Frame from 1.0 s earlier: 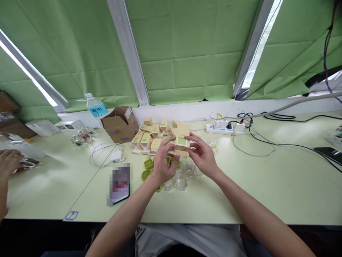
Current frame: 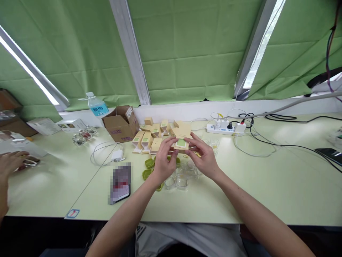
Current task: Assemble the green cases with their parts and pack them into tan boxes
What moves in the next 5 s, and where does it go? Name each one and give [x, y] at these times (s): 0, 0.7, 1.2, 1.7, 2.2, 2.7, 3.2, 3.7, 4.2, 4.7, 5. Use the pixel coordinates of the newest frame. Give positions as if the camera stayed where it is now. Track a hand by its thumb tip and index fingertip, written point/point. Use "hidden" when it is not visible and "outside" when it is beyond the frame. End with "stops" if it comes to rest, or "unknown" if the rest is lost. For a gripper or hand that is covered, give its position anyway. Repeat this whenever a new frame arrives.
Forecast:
tan box with green label: [182, 140] [182, 137] [169, 137] [166, 146] hidden hidden hidden [163, 144] stops
green case lid: hidden hidden [176, 162] [176, 162] [176, 162] [176, 159] [168, 143] [175, 151] [176, 151] [180, 150] [181, 151]
left hand: [177, 150]/[177, 140] [180, 150]/[178, 144] [171, 146]/[164, 131] [161, 151]/[164, 140] [168, 150]/[175, 147] [174, 153]/[177, 156] [168, 140]/[162, 138] [180, 146]/[181, 144] [183, 159]/[178, 145] [183, 157]/[183, 144] [184, 158]/[184, 145]
right hand: [185, 150]/[184, 139] [185, 151]/[182, 142] [187, 149]/[182, 139] [194, 147]/[191, 144] [196, 152]/[193, 155] [189, 153]/[188, 154] [188, 152]/[187, 152] [186, 151]/[180, 148] [185, 152]/[181, 152] [189, 150]/[183, 149] [188, 150]/[182, 152]

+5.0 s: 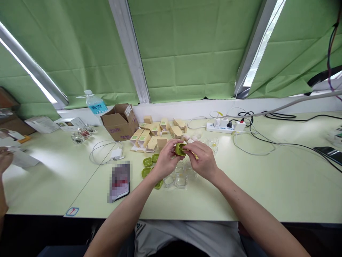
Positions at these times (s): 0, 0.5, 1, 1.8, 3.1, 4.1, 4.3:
green case lid: [180, 149] [181, 150] [181, 152] [182, 151] [169, 140] [176, 145] [178, 148]
left hand: [183, 157]/[184, 143] [187, 156]/[185, 144] [186, 157]/[187, 143] [187, 158]/[185, 142] [176, 147]/[170, 135] [182, 151]/[177, 138] [182, 153]/[180, 139]
right hand: [187, 149]/[181, 150] [187, 148]/[181, 150] [185, 149]/[181, 152] [190, 152]/[181, 153] [187, 148]/[183, 143] [183, 149]/[184, 139] [181, 149]/[182, 144]

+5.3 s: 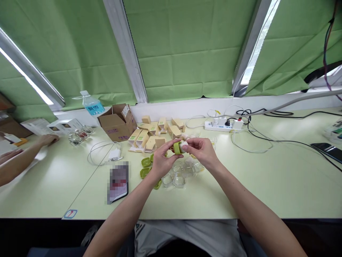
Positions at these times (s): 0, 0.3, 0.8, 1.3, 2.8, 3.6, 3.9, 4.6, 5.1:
green case lid: [177, 148] [178, 149] [176, 148] [175, 149] [175, 148] [167, 143] [163, 139] [165, 138] [175, 146]
white egg-shaped insert: [183, 146] [184, 148] [182, 147] [181, 148] [180, 146] [173, 142] [167, 138] [169, 137] [181, 146]
clear plastic case: hidden hidden hidden hidden hidden hidden hidden [212, 142] [188, 147]
left hand: [183, 155]/[180, 140] [183, 156]/[181, 141] [181, 154]/[179, 140] [181, 155]/[177, 141] [180, 152]/[178, 141] [175, 149]/[171, 136] [169, 144]/[164, 133] [169, 142]/[167, 133] [179, 153]/[178, 139]
right hand: [181, 146]/[182, 146] [180, 148]/[181, 147] [178, 149]/[179, 141] [180, 151]/[180, 142] [177, 150]/[178, 142] [193, 134]/[191, 131] [204, 135]/[200, 137] [208, 147]/[207, 140] [188, 153]/[183, 142]

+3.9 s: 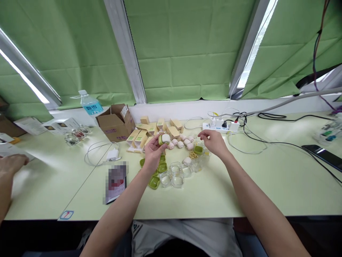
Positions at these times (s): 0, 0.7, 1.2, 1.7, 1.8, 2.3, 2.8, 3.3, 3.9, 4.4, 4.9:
tan box with green label: [158, 143] [158, 143] [158, 143] [158, 143] [158, 143] [159, 143] [160, 143] [169, 148] [175, 154] [175, 155] [177, 158]
green case lid: [161, 139] [163, 139] [174, 147] [179, 151] [180, 149] [182, 148] [190, 141] [190, 139] [184, 142] [179, 142] [175, 142]
small yellow loop: hidden hidden hidden [174, 149] [175, 148] [179, 145] [190, 136] [193, 135] [187, 138] [182, 139] [178, 139]
white egg-shaped insert: [166, 138] [168, 138] [179, 147] [185, 151] [185, 151] [181, 153] [189, 147] [187, 143] [181, 145] [176, 146] hidden
clear plastic case: hidden [210, 143] [187, 148] [187, 151] [187, 151] [181, 154] [188, 147] [186, 143] [180, 146] [175, 146] [171, 146]
left hand: [167, 144]/[163, 134] [168, 143]/[166, 134] [178, 153]/[177, 140] [182, 160]/[179, 142] [180, 156]/[179, 142] [174, 146]/[173, 136] [170, 145]/[158, 136] [168, 146]/[171, 135] [168, 145]/[172, 137] [172, 151]/[175, 151] [171, 152]/[171, 150]
right hand: [202, 136]/[198, 138] [206, 148]/[204, 141] [186, 153]/[181, 143] [185, 152]/[179, 144] [186, 152]/[179, 144] [188, 152]/[181, 142] [190, 148]/[188, 137] [188, 145]/[189, 135] [182, 146]/[183, 138] [177, 148]/[177, 138] [174, 148]/[173, 138]

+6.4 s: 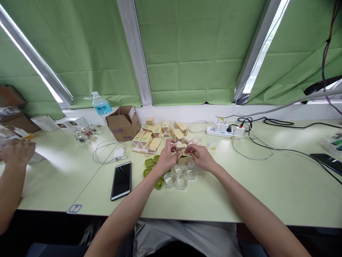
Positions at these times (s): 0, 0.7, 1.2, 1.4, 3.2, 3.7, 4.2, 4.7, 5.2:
tan box with green label: [183, 158] [183, 157] [183, 156] [182, 154] [159, 119] [158, 122] stops
tan box with green label: [155, 145] [155, 145] [155, 145] [155, 145] [155, 145] [155, 145] [157, 140] [180, 139] [181, 145]
left hand: [179, 153]/[177, 142] [179, 156]/[181, 155] [179, 159]/[181, 161] [182, 160]/[182, 153] [162, 120]/[158, 117] [156, 142]/[155, 139] [159, 143]/[154, 137] [180, 147]/[177, 135] [181, 150]/[179, 139]
right hand: [191, 153]/[186, 153] [187, 153]/[185, 155] [188, 155]/[185, 158] [190, 155]/[186, 156] [201, 156]/[195, 151] [206, 152]/[202, 153] [198, 149]/[194, 148] [180, 145]/[184, 136] [188, 141]/[187, 137]

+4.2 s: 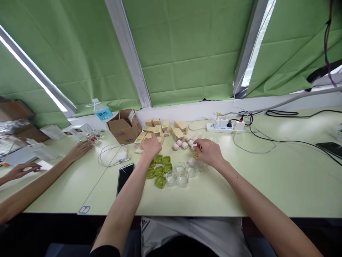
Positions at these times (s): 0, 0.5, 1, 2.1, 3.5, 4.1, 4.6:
tan box with green label: [158, 141] [179, 138] [180, 144] [187, 140] [180, 138] [180, 137] [183, 137]
left hand: [159, 143]/[154, 138] [179, 146]/[175, 134] [180, 148]/[177, 138] [184, 153]/[181, 139] [181, 152]/[174, 133] [176, 149]/[177, 135] [181, 155]/[181, 145]
right hand: [197, 146]/[194, 146] [178, 144]/[182, 135] [186, 140]/[185, 136] [190, 142]/[187, 136] unknown

